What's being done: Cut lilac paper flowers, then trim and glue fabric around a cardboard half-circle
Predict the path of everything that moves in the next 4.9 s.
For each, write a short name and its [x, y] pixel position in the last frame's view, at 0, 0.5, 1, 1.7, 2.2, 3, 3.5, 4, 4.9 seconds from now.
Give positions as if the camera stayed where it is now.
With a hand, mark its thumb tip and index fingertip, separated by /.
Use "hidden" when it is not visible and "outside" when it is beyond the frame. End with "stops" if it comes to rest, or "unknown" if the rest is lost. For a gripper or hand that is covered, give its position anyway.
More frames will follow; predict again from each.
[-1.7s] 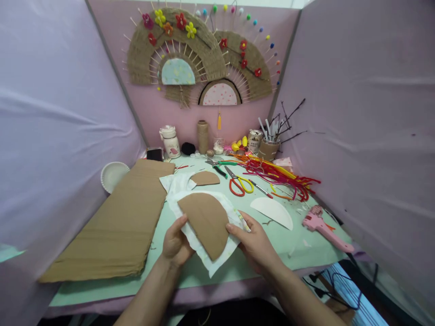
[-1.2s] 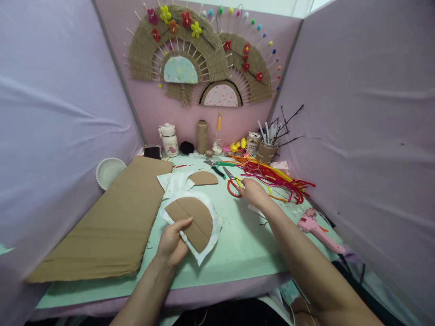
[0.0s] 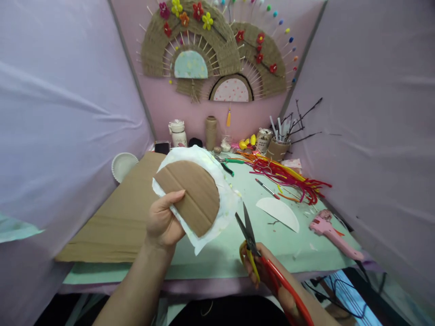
cardboard half-circle backed with pale fabric: [193, 195] [194, 203] [193, 204] [193, 205] [195, 207] [200, 212] [200, 212] [201, 214] [204, 219]
left hand: [184, 193]/[191, 177] [189, 200]/[195, 185] [189, 201]/[195, 184] [189, 202]/[195, 184] [190, 204]/[197, 186] [198, 209]/[204, 190] [198, 208]/[202, 189] [199, 212]/[204, 192] [202, 217]/[207, 197]
right hand: [269, 277]/[244, 258] [269, 285]/[249, 264] [280, 292]/[258, 275] [273, 289]/[261, 278] [278, 290]/[258, 279] [273, 285]/[258, 275] [253, 283]/[257, 273] [268, 284]/[259, 276] [254, 277]/[256, 271]

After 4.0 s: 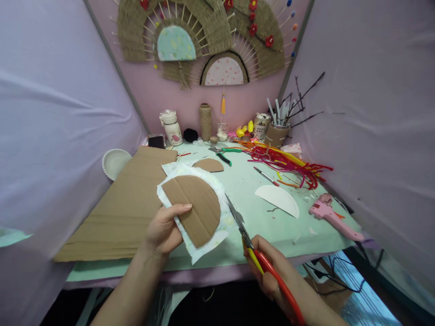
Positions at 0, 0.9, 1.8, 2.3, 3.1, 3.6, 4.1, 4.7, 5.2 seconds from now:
cardboard half-circle backed with pale fabric: [195, 207] [198, 212] [201, 217] [204, 223] [205, 229] [206, 231] [205, 233] [203, 234] [204, 239]
left hand: [191, 205]/[198, 184] [195, 210]/[201, 189] [196, 213]/[204, 201] [197, 216]/[208, 208] [199, 222]/[207, 216] [201, 224]/[208, 217] [200, 223]/[207, 221] [198, 221]/[204, 222] [200, 228]/[208, 229]
right hand: [263, 276]/[256, 265] [250, 268]/[254, 260] [248, 273]/[256, 262] [251, 275]/[258, 264] [247, 278]/[258, 264] [249, 274]/[258, 262] [247, 278]/[258, 264] [259, 281]/[261, 266] [262, 289]/[259, 266]

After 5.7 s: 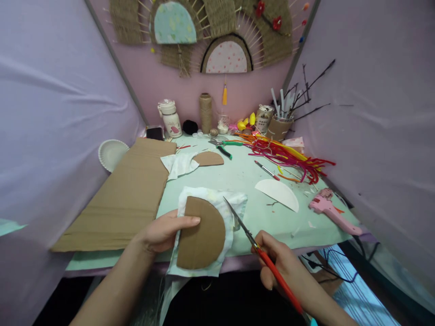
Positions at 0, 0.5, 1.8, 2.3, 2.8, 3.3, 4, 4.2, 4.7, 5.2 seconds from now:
cardboard half-circle backed with pale fabric: [201, 233] [201, 236] [195, 241] [194, 239] [194, 242] [194, 242] [195, 245] stops
left hand: [201, 220]/[207, 216] [202, 227]/[211, 223] [198, 234]/[208, 231] [198, 234]/[208, 231] [200, 238]/[205, 237] [201, 240]/[206, 238] [204, 235]/[212, 236] [204, 236]/[213, 238] [203, 224]/[215, 223] [205, 229]/[215, 231]
right hand: [260, 272]/[264, 259] [259, 276]/[260, 258] [268, 283]/[268, 259] [274, 278]/[273, 260] [270, 284]/[271, 258] [273, 276]/[272, 258] [268, 284]/[268, 258] [270, 281]/[268, 258] [271, 271]/[269, 258] [265, 284]/[268, 257]

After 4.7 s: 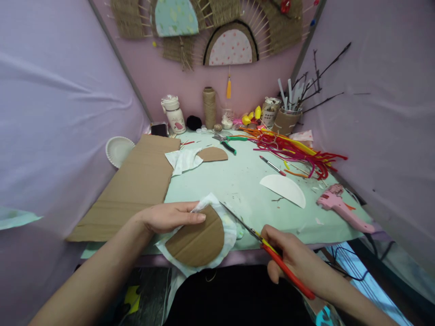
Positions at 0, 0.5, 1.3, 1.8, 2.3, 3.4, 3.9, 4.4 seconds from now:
cardboard half-circle backed with pale fabric: [198, 237] [198, 240] [200, 240] [199, 242] [196, 244] [189, 248] [189, 246] [208, 158]
red and yellow handled scissors: [261, 240] [258, 240] [257, 238] [260, 238] [259, 240] [266, 239] [267, 235] [256, 177]
left hand: [206, 218]/[218, 217] [207, 223]/[218, 225] [211, 225]/[219, 229] [212, 226]/[222, 228] [212, 224]/[226, 227] [202, 239]/[220, 235] [202, 235]/[216, 238] [194, 154]/[202, 145]
right hand: [275, 265]/[273, 253] [268, 278]/[271, 252] [266, 276]/[271, 249] [272, 270]/[272, 251] [272, 274]/[270, 250] [282, 268]/[281, 252] [276, 253]/[278, 244] [251, 181]/[248, 188]

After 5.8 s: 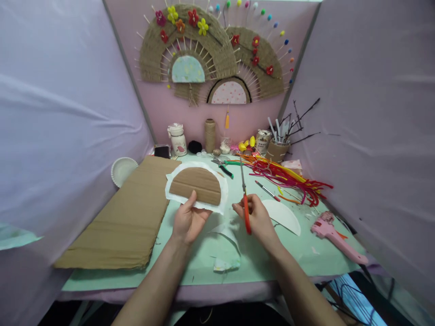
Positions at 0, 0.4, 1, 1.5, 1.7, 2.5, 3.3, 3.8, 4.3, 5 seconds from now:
cardboard half-circle backed with pale fabric: [197, 187] [200, 191] [213, 194] [210, 198] [206, 197] [186, 198] [173, 201] stops
red and yellow handled scissors: [245, 199] [238, 190] [246, 196] [256, 203] [256, 203] [236, 197] [227, 229] [227, 231] [229, 233] [233, 236]
left hand: [195, 189]/[196, 177] [197, 196]/[199, 183] [210, 199]/[210, 186] [218, 203]/[211, 190] [212, 202]/[205, 190] [196, 201]/[191, 191] [186, 202]/[180, 189] [186, 205]/[180, 191] [183, 204]/[180, 191] [179, 205]/[180, 191]
right hand: [233, 203]/[242, 204] [239, 201]/[242, 200] [233, 188]/[224, 191] [233, 190]/[227, 195] [225, 197]/[227, 190] [242, 206]/[244, 204] [228, 248]/[226, 236] [223, 251]/[231, 246] [227, 255]/[234, 247] [225, 255]/[239, 250]

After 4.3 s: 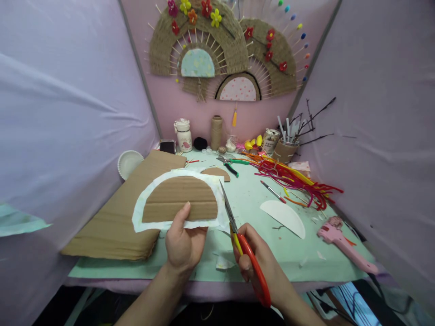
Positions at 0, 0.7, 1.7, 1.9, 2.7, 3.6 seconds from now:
cardboard half-circle backed with pale fabric: [180, 199] [180, 200] [185, 203] [186, 204] [194, 208] [193, 208]
red and yellow handled scissors: [236, 233] [240, 236] [243, 237] [243, 238] [247, 239] [256, 236]
left hand: [189, 200]/[187, 187] [186, 201]/[187, 187] [192, 207]/[193, 192] [192, 207]/[193, 193] [200, 212]/[204, 203] [196, 212]/[197, 196]
right hand: [234, 255]/[239, 247] [231, 255]/[244, 251] [235, 262]/[248, 251] [236, 261]/[249, 252] [245, 268]/[250, 254] [253, 258]/[262, 253]

